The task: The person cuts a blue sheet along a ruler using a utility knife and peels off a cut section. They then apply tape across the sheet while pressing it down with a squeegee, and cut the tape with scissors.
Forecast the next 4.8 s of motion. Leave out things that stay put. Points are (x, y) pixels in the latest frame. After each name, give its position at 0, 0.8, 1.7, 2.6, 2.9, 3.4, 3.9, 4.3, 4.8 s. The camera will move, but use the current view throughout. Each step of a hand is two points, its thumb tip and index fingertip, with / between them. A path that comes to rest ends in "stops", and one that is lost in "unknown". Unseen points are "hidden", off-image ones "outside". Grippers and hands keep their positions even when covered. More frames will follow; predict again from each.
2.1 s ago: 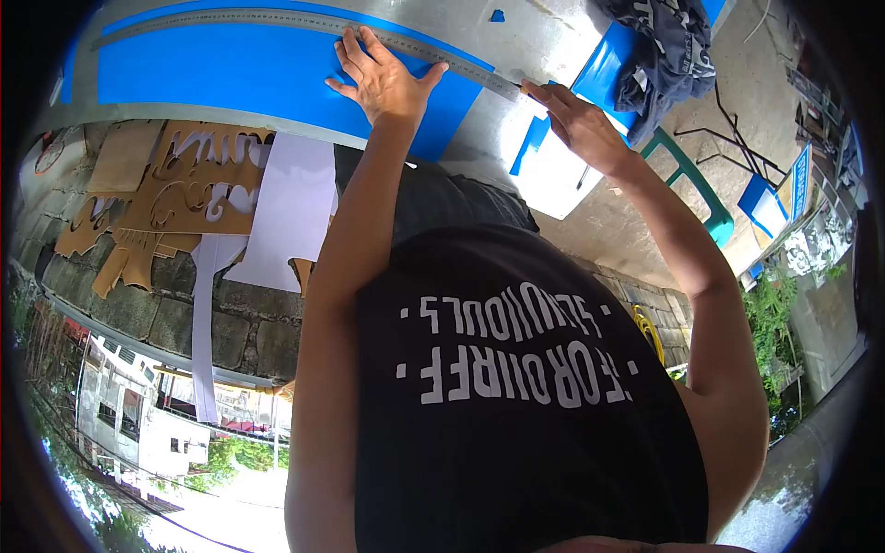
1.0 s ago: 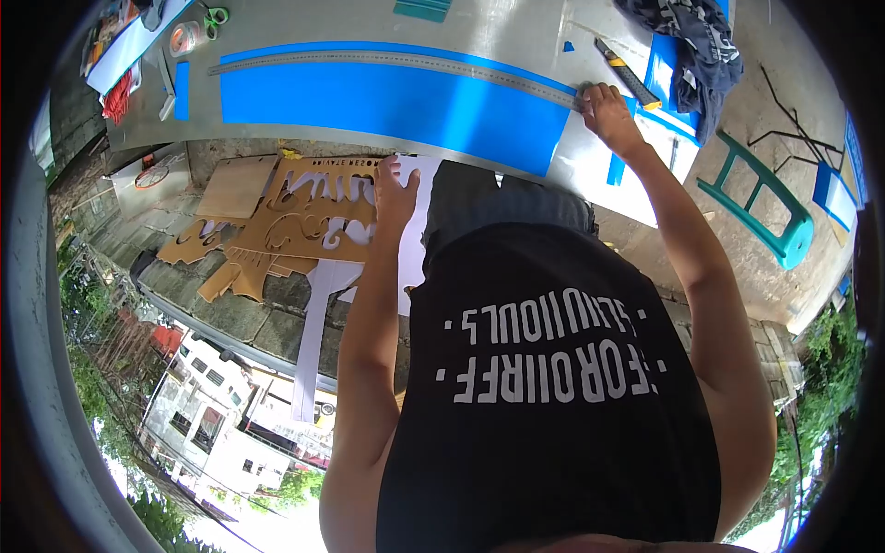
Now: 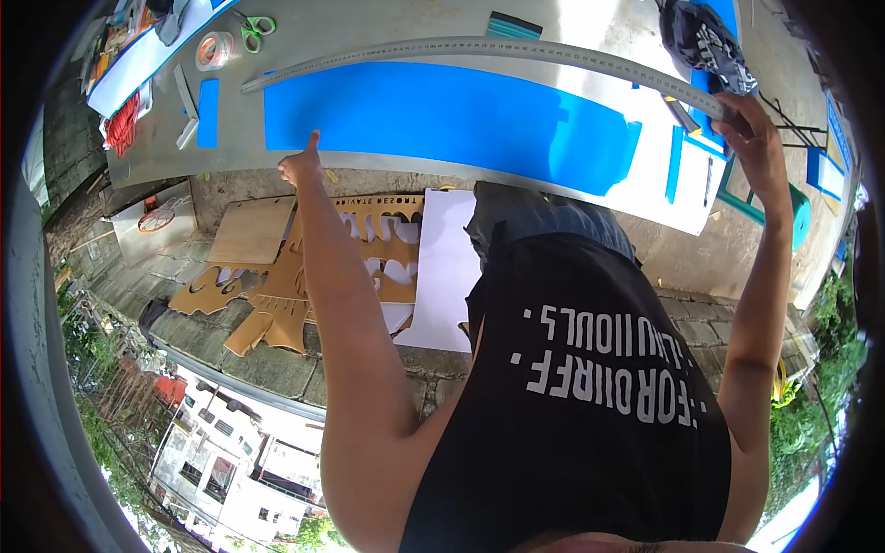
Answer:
long steel ruler: (491, 46) (435, 13) outside (506, 7) (502, 5) (437, 22) (431, 48) (440, 53) (419, 63)
large blue vinyl sheet: (449, 112) (435, 124) (325, 132) (437, 106) (417, 107) (437, 107) (438, 100) (445, 101) (445, 113)
left hand: (316, 131)/(285, 164) (354, 156)/(347, 169) (280, 107)/(310, 40) (524, 102)/(536, 78) (478, 79)/(502, 71) (532, 92)/(549, 87) (541, 74)/(546, 66) (428, 114)/(410, 104) (426, 127)/(372, 109)
right hand: (719, 122)/(719, 97) (737, 70)/(731, 41) (719, 38)/(714, 13) (713, 64)/(709, 40) (704, 62)/(700, 37) (677, 67)/(673, 41) (665, 99)/(659, 73) (658, 112)/(652, 84) (644, 119)/(640, 96)

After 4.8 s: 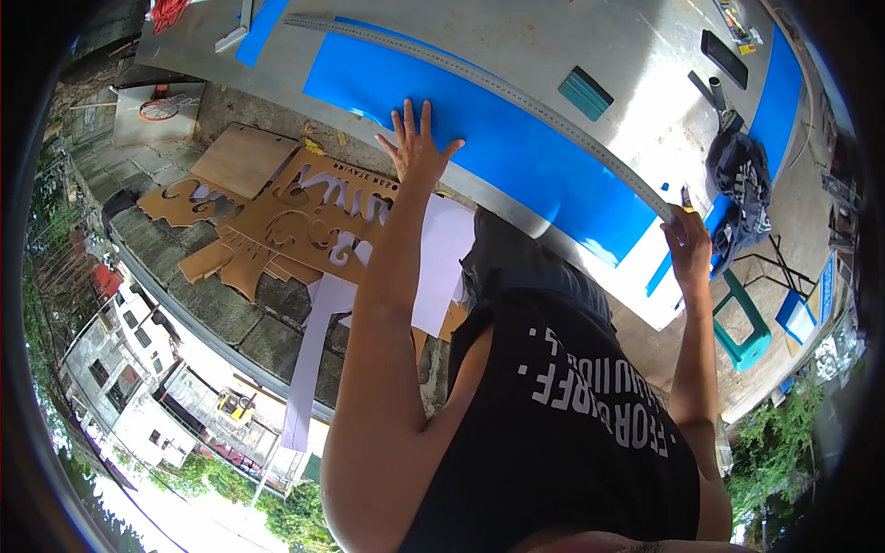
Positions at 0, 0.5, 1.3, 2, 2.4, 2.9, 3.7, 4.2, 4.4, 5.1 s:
long steel ruler: (505, 91) (498, 99) (511, 120) (521, 120) (546, 135) (555, 134) (552, 135) (550, 136) (551, 136) (520, 115)
large blue vinyl sheet: (487, 134) (481, 140) (475, 147) stops
right hand: (664, 227)/(671, 206) (658, 234)/(663, 213) (644, 244)/(650, 226) (644, 244)/(650, 225) (645, 240)/(652, 230) (651, 235)/(659, 225) stops

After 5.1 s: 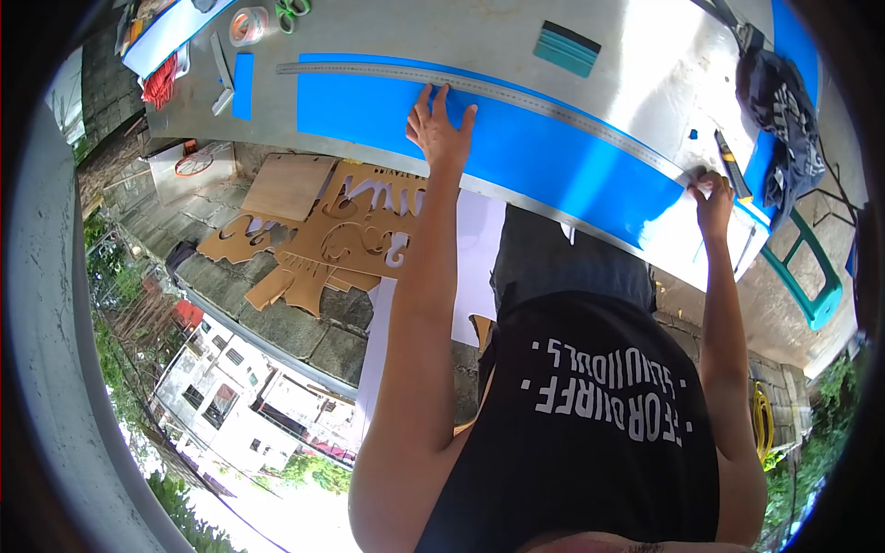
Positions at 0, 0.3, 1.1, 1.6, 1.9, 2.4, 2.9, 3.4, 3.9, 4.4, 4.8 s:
long steel ruler: (505, 94) (514, 96) (501, 84) (499, 85) (499, 86) (500, 83) (499, 78) (500, 79) (521, 83) (501, 80) (519, 84)
left hand: (474, 113)/(438, 86) (348, 83)/(312, 83) (346, 66)/(309, 67) stops

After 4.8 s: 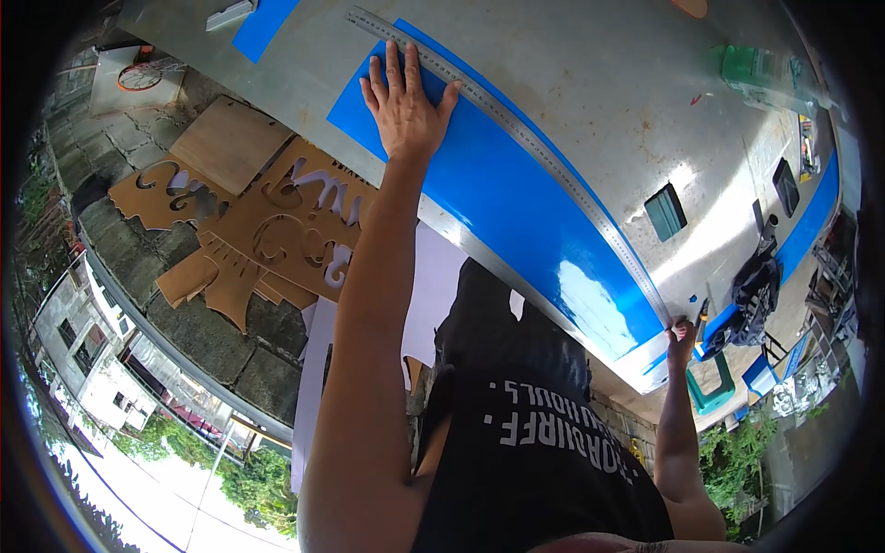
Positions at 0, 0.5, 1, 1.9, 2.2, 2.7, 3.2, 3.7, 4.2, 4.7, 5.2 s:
long steel ruler: (546, 156) (548, 180) (538, 183) (540, 177) (554, 173) (554, 173) (540, 139) (545, 142) (551, 140) (553, 138) (557, 137)
yellow and black utility knife: (701, 321) (701, 321) (701, 321) (701, 321) (700, 315) (712, 292) (566, 121) (439, 40) (424, 42) stops
right hand: (668, 331)/(678, 325) (666, 330)/(677, 325) (667, 332)/(675, 329) (670, 339)/(682, 334) (695, 330)/(711, 321) (708, 295)/(719, 280) (573, 148)/(575, 104) (454, 58)/(433, 22) (433, 51)/(410, 24) stops

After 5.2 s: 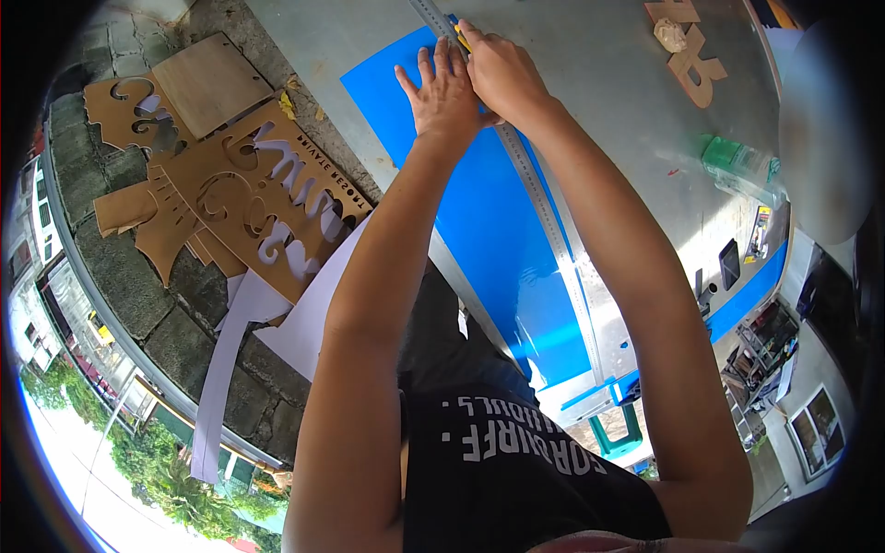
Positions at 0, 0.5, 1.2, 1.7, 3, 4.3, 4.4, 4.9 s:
long steel ruler: (528, 173) (529, 177) (517, 170) (508, 154) (514, 180) (524, 195) (524, 195) (517, 198)
yellow and black utility knife: (466, 43) (479, 63) (536, 163) (539, 170) (572, 254) (587, 293) (590, 306) (594, 324)
left hand: (498, 117)/(456, 43) (492, 117)/(454, 44) (489, 120)/(450, 47) (534, 186)/(495, 122) (547, 230)/(520, 166) (575, 300)/(563, 258) stops
right hand: (476, 54)/(468, 24) (490, 79)/(483, 46) (539, 184)/(543, 148) (544, 187)/(543, 149) (571, 270)/(576, 246) (584, 307)/(593, 286) (588, 319)/(597, 299) (593, 339)/(600, 319)

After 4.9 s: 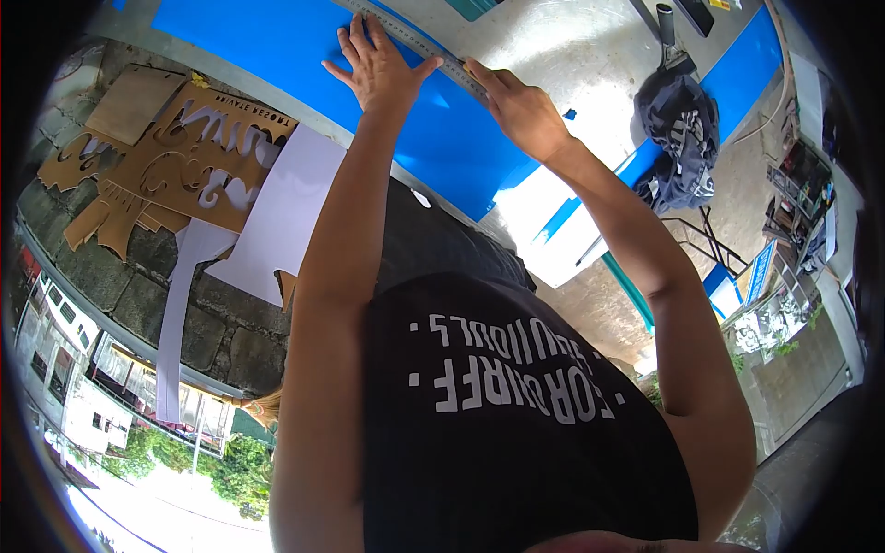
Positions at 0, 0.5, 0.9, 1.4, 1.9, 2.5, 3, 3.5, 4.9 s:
long steel ruler: (401, 33) (402, 30) (407, 34) (408, 35) (422, 42) (425, 43) (427, 46) (431, 50) (434, 56)
yellow and black utility knife: (476, 75) (478, 77) (499, 97) (535, 131) (535, 133) (554, 154) (571, 169) (574, 175) (603, 163)
left hand: (442, 62)/(371, 14) (491, 109)/(431, 55) (495, 108)/(430, 54) (493, 107)/(429, 55) (528, 138)/(474, 80) (524, 139)/(472, 80) (524, 139)/(472, 81) (524, 139)/(470, 81) (509, 144)/(485, 89)
right hand: (493, 100)/(476, 62) (495, 99)/(476, 56) (517, 120)/(501, 83) (549, 153)/(536, 118) (544, 150)/(537, 117) (569, 173)/(558, 140) (577, 186)/(571, 154) (581, 191)/(576, 159) (573, 188)/(587, 171)

